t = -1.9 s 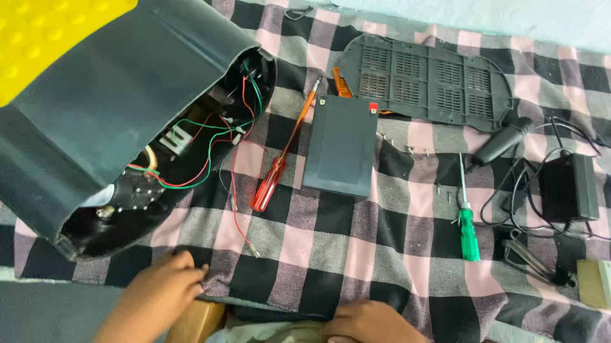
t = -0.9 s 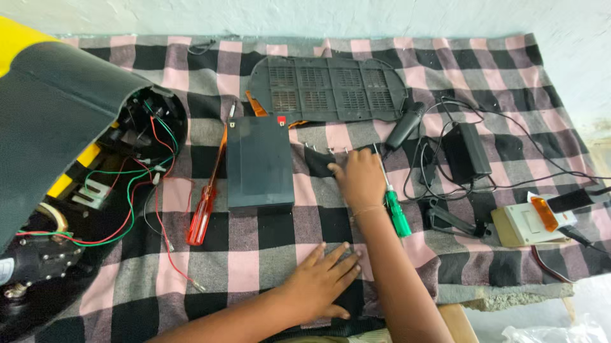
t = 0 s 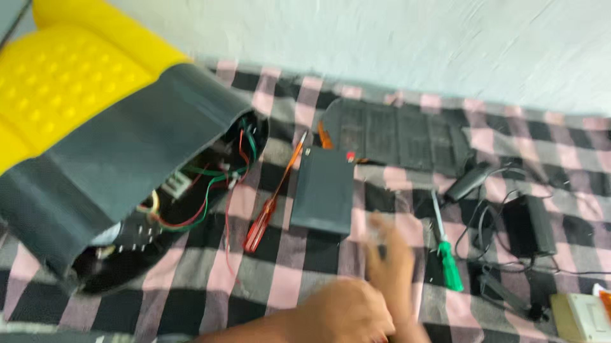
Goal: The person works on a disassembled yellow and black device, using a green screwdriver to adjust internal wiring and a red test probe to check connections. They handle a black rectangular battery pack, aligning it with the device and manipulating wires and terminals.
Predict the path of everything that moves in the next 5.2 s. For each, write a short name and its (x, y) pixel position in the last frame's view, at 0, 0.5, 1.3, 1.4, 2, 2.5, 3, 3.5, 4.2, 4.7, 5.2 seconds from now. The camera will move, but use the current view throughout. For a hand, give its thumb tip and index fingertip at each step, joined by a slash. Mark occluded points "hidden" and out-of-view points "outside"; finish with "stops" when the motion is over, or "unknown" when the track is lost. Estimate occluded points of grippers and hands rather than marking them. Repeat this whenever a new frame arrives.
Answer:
black rectangular battery: (325, 191) (321, 194) (318, 247) (318, 241) (304, 239) (304, 239) (304, 239) (312, 237) (299, 235) (291, 231) (298, 221)
red-handled screwdriver: (274, 197) (274, 197) (274, 197) (274, 197) (268, 204) (328, 136) (327, 95) stops
red wire with connector: (227, 250) (227, 250) (227, 250) (227, 250) (227, 250) (227, 250) (227, 250) (227, 250) (227, 250) (227, 250) (216, 230)
left hand: (366, 315)/(375, 312) (292, 201)/(290, 181) (280, 199)/(298, 209) (270, 186)/(281, 187) (254, 223)/(258, 209) (311, 153)/(335, 131) (282, 219)/(282, 192) (272, 287)/(260, 239) (270, 266)/(253, 226) (243, 251)/(224, 226) (216, 205)/(219, 212)
right hand: (366, 240)/(373, 221) (361, 205)/(343, 188) (285, 312)/(341, 275) (278, 313)/(334, 277) (303, 318)/(301, 303) (307, 321)/(301, 310) (331, 320)/(325, 304) (360, 192)/(335, 198) (355, 206)/(331, 216) (374, 195)/(359, 199) (340, 185)/(332, 189)

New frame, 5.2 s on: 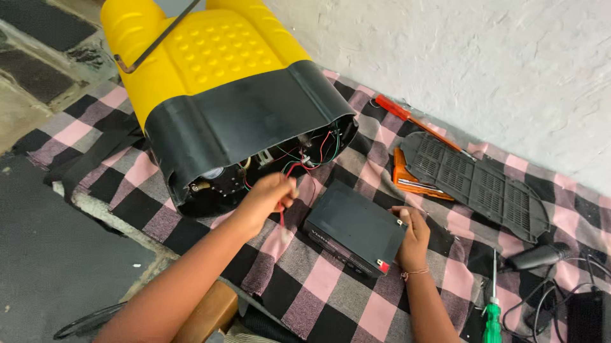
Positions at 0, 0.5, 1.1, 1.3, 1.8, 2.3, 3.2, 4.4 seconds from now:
black rectangular battery: (354, 227) (352, 228) (349, 228) (347, 232) (355, 236) (349, 231) (343, 229) (342, 252)
red wire with connector: (283, 205) (318, 203) (334, 219) (334, 219) (343, 218) (330, 225) (324, 224) (344, 245)
black wire with connector: hidden hidden (309, 197) hidden hidden hidden (340, 213) (340, 213)
left hand: (290, 184)/(290, 191) (302, 172)/(319, 178) (311, 217)/(297, 219) (322, 224)/(317, 203) (350, 232)/(356, 233) (347, 259)/(351, 256) (355, 272)/(358, 268) (383, 289)/(381, 285)
right hand: (403, 212)/(393, 213) (395, 215)/(388, 217) (393, 216)/(386, 217) (392, 218)/(385, 219) (389, 219)/(383, 220) (389, 219)/(383, 220) (386, 219)/(380, 220) (389, 219)/(378, 221)

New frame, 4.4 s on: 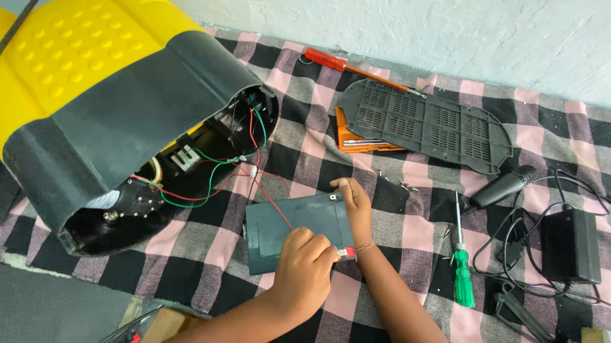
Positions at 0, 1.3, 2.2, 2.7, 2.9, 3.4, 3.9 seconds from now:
black rectangular battery: (298, 230) (305, 228) (297, 237) (309, 238) (304, 237) (275, 202) (272, 203)
red wire with connector: (289, 225) (304, 240) (291, 235) stops
black wire with connector: (251, 191) (251, 191) (250, 208) (252, 197) (247, 192) (234, 179) (217, 163)
left hand: (335, 260)/(332, 257) (308, 259)/(310, 241) (240, 235)/(245, 227) (248, 198)/(259, 191) (248, 187)/(271, 182) (225, 161)/(238, 160) (230, 154)/(239, 150)
right hand: (343, 181)/(334, 185) (338, 184)/(329, 188) (337, 190)/(333, 191) (337, 189)/(334, 193) (357, 191)/(331, 197) (337, 189)/(319, 189) (330, 192)/(313, 190)

